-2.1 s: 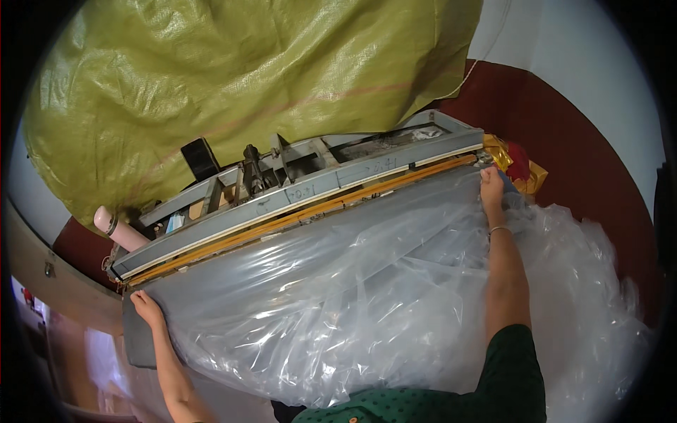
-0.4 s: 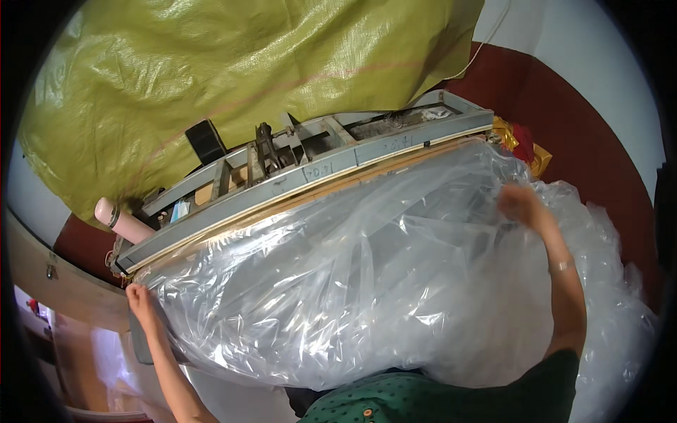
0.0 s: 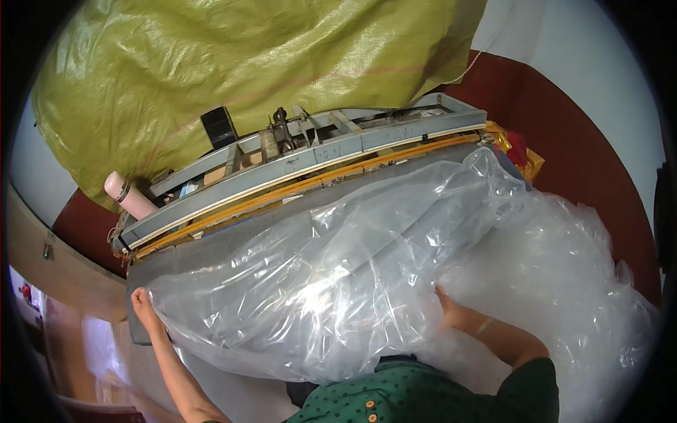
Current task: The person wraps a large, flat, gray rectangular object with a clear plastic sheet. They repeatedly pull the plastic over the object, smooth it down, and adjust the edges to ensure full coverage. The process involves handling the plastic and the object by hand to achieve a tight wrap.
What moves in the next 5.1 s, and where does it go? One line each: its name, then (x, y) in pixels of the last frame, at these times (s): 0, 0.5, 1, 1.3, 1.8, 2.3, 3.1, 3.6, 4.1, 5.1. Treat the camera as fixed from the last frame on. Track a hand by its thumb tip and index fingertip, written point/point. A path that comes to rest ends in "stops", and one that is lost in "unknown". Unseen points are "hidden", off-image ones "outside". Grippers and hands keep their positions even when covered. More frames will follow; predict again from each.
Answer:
large clear plastic bag: (333, 280) (412, 259) (529, 290) (521, 281) (490, 281) (505, 287) (528, 294) (518, 275) (520, 274) hidden
left hand: (141, 291)/(141, 290) (139, 282)/(141, 283) (141, 287)/(144, 288) (139, 298)/(142, 300) (141, 325)/(143, 326) (133, 308)/(136, 309) (149, 307)/(151, 305) (149, 326)/(149, 323) (180, 347)/(182, 344) (185, 384)/(180, 374)
right hand: (423, 333)/(416, 304) (490, 268)/(486, 261) unknown

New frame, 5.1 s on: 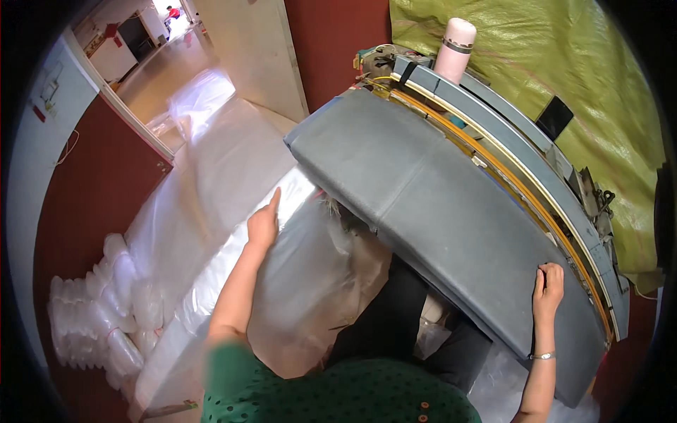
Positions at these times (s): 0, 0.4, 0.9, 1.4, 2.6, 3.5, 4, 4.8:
large clear plastic sheet: (270, 264) (265, 264) (273, 295) (317, 305) (469, 379) (503, 302) (507, 302) (411, 248)
left hand: (271, 217)/(277, 205) (245, 216)/(242, 215) (288, 261)/(296, 257) (266, 269)/(270, 272) (365, 296)/(369, 293) (351, 123)/(348, 107) (313, 98)/(305, 90) (214, 286)/(195, 278)
right hand: (543, 271)/(544, 269) (543, 271)/(544, 270) (477, 280)/(481, 272) (416, 294)/(420, 296) unknown

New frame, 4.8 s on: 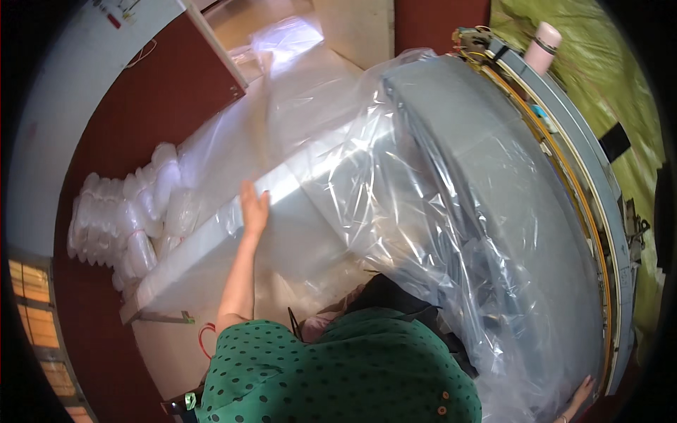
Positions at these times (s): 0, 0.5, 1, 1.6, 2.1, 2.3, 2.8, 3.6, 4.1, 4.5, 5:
large clear plastic sheet: (455, 227) (443, 204) (443, 204) (443, 204) (443, 204) (443, 204) (443, 204) (443, 204) (443, 204) hidden hidden
large clear plastic sheet: (264, 217) (236, 231) (238, 238) (296, 234) (293, 239) (294, 246) (309, 261) (479, 387) (518, 341) (531, 345) (543, 353)
left hand: (265, 193)/(249, 182) (183, 244)/(185, 245) (333, 205)/(339, 205) (393, 243)/(388, 247) (424, 244)/(429, 220) (445, 253)/(443, 248) (468, 192)/(479, 201) (513, 416)/(517, 411) (540, 225)/(534, 225) (535, 222)/(530, 223) (537, 220)/(529, 220)
right hand: (591, 375)/(597, 378) (601, 360)/(609, 358) (539, 276)/(540, 253) (483, 224)/(482, 234) (469, 239)/(479, 243) (492, 237)/(502, 244) (459, 301)/(470, 296) unknown

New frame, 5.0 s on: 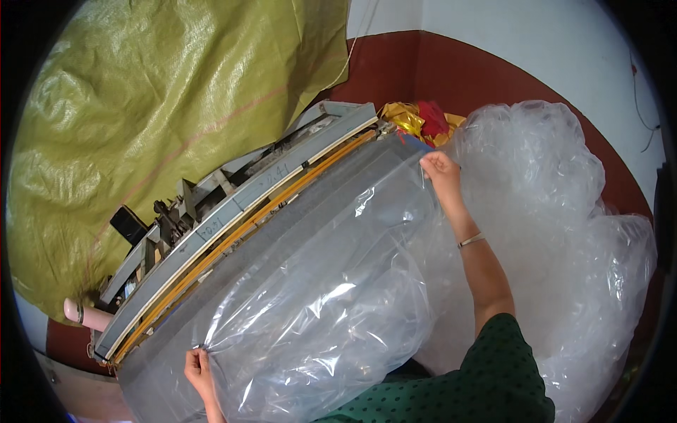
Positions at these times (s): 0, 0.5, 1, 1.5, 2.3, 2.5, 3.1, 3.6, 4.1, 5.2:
large clear plastic sheet: (323, 301) (321, 304) (317, 303) (318, 303) (277, 377) (240, 406) (261, 375) (263, 363) (262, 350) (264, 321)
left hand: (201, 350)/(204, 356) (204, 349)/(206, 356) (205, 350)/(208, 357) (206, 350)/(209, 356) outside unknown
right hand: (420, 163)/(423, 158) (393, 168)/(402, 154) (386, 159)/(398, 151) (391, 161)/(396, 160) (402, 149)/(404, 144) (390, 148)/(394, 145) (428, 146)/(433, 145) (438, 144)/(440, 144) (438, 128)/(441, 126) (382, 132)/(384, 128)

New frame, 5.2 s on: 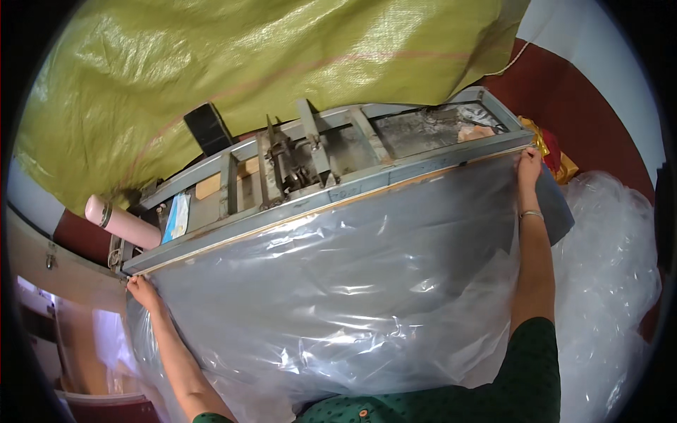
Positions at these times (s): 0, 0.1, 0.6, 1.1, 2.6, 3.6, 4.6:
large clear plastic sheet: (349, 296) (349, 296) (287, 324) (296, 352) (308, 340) (356, 295) (329, 308)
left hand: (137, 275)/(137, 275) (140, 273)/(139, 272) (125, 307)/(124, 307) (189, 326)/(186, 327) (180, 291)/(173, 287) (139, 280)/(142, 284) (140, 279)/(140, 280)
right hand: (523, 149)/(526, 147) (526, 149)/(527, 148) (242, 221)/(235, 201) (292, 260)/(298, 255) (592, 229)/(592, 226) (530, 152)/(530, 157) (518, 130)/(523, 126)

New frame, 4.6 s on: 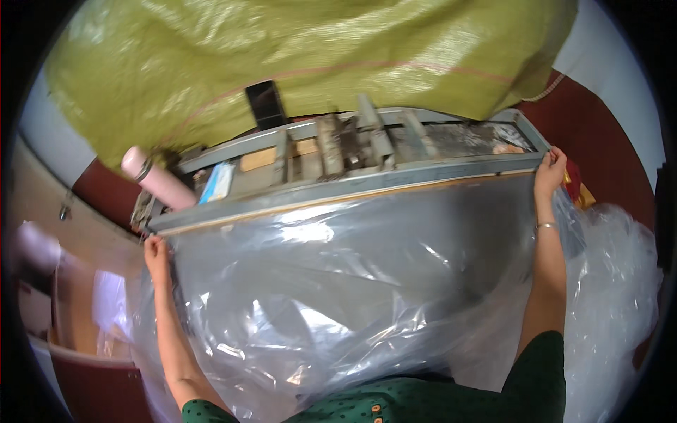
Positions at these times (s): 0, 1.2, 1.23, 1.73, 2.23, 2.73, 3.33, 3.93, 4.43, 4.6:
large clear plastic sheet: (360, 291) (378, 335) (377, 336) (380, 326) (376, 324) (377, 303) (379, 282) (370, 304) (411, 329) (416, 333)
left hand: (155, 245)/(155, 246) (270, 370)/(263, 356) (263, 360)/(256, 349) (232, 276)/(228, 277) (237, 262)/(231, 265) (170, 238)/(174, 241) (175, 227)/(176, 232) (174, 254)/(173, 261) (388, 294)/(382, 299) (385, 291)/(377, 293)
right hand: (542, 150)/(546, 147) (573, 229)/(577, 231) (575, 227)/(579, 230) (570, 222)/(573, 227) (589, 227)/(588, 228) (556, 183)/(552, 186) (531, 167)/(533, 171) (542, 180)/(545, 179) (559, 340)/(561, 340) (577, 320)/(579, 319)

